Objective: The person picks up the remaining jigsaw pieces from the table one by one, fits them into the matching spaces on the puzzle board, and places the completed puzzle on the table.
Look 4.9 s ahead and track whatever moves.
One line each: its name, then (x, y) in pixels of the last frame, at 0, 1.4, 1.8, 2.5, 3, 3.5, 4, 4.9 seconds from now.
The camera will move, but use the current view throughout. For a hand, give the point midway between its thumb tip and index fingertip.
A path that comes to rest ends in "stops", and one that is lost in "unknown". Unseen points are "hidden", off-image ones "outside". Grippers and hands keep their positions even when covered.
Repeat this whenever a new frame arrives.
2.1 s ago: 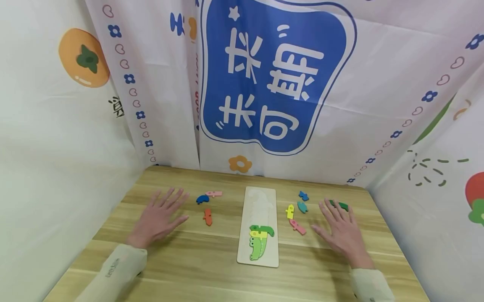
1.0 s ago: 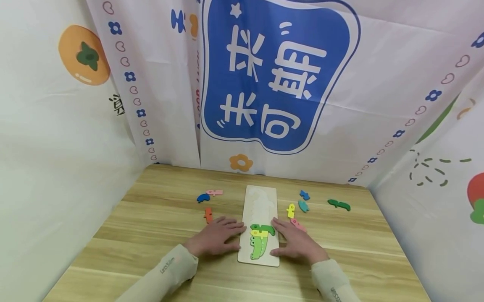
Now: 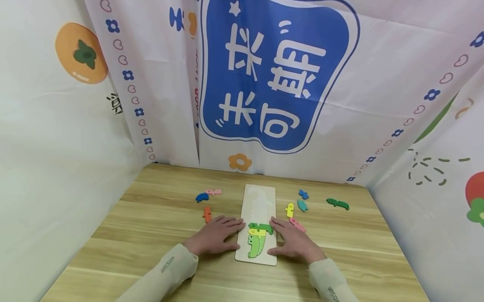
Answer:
yellow puzzle piece: (290, 210) (289, 210) (287, 202) (281, 198) (281, 199) (283, 200) (278, 199) (258, 216)
right hand: (262, 235) (282, 208) (281, 201) (274, 198) (275, 198) (275, 199) (271, 200) (255, 215)

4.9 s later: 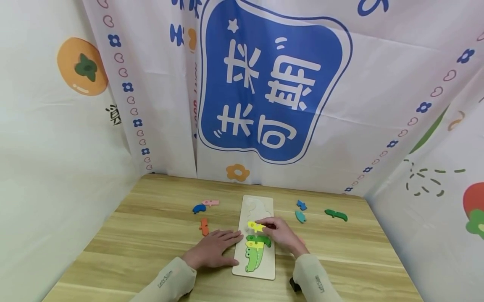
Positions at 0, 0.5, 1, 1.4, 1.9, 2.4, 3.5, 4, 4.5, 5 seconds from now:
orange puzzle piece: (205, 226) (205, 226) (205, 226) (205, 226) (205, 226) (205, 226) (207, 227) (213, 223) (218, 220) (222, 224)
right hand: (253, 225) (252, 229) (251, 230) (251, 231) (253, 229) (263, 239) stops

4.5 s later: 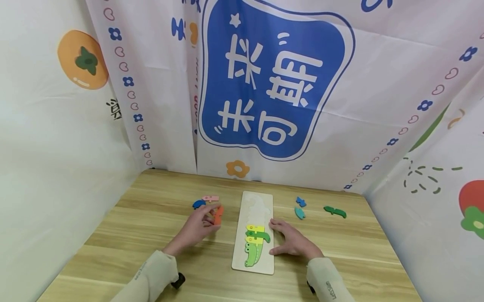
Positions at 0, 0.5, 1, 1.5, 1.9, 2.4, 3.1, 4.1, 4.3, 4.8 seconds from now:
orange puzzle piece: (219, 216) (222, 220) (218, 218) (220, 219) (228, 220) (251, 219) (258, 222) stops
left hand: (214, 216) (217, 219) (211, 217) (213, 216) (218, 218) (240, 214) (249, 217) (248, 221) (246, 220) (237, 225)

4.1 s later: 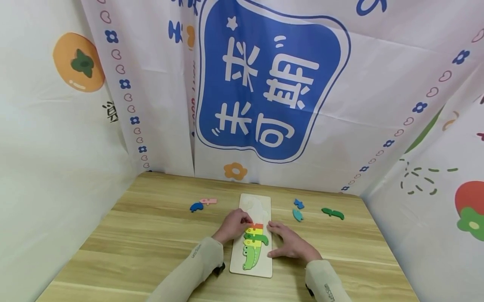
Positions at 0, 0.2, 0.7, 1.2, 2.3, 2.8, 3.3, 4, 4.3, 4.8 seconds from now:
light pink puzzle piece: (209, 201) (209, 201) (209, 201) (209, 201) (211, 201) (212, 203) (222, 200) (232, 204) (233, 205) (229, 209)
left hand: (245, 224) (244, 223) (234, 228) (232, 235) (207, 197) (207, 204) (217, 200) (227, 206) (229, 207) (225, 209)

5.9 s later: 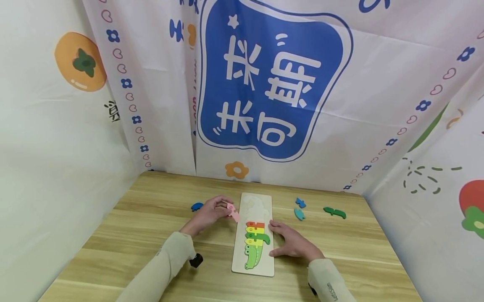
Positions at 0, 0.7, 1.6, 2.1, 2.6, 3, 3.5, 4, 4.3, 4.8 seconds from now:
light pink puzzle piece: (234, 213) (250, 215) (257, 219) stops
left hand: (226, 207) (240, 211) (249, 215) (248, 218) (247, 218) (239, 222) (237, 231) (237, 231) unknown

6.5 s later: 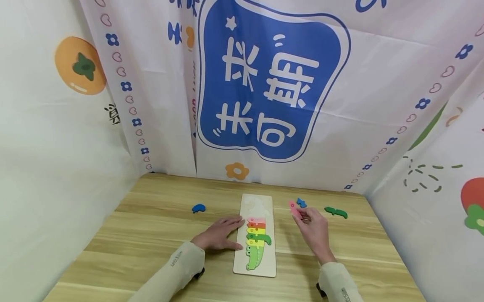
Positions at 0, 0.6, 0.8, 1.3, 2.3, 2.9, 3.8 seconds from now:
bright pink puzzle piece: (295, 210) (269, 209) (262, 209) (256, 212) stops
right hand: (288, 213) (263, 211) (258, 211) (252, 213) (252, 216) (264, 224) (265, 227)

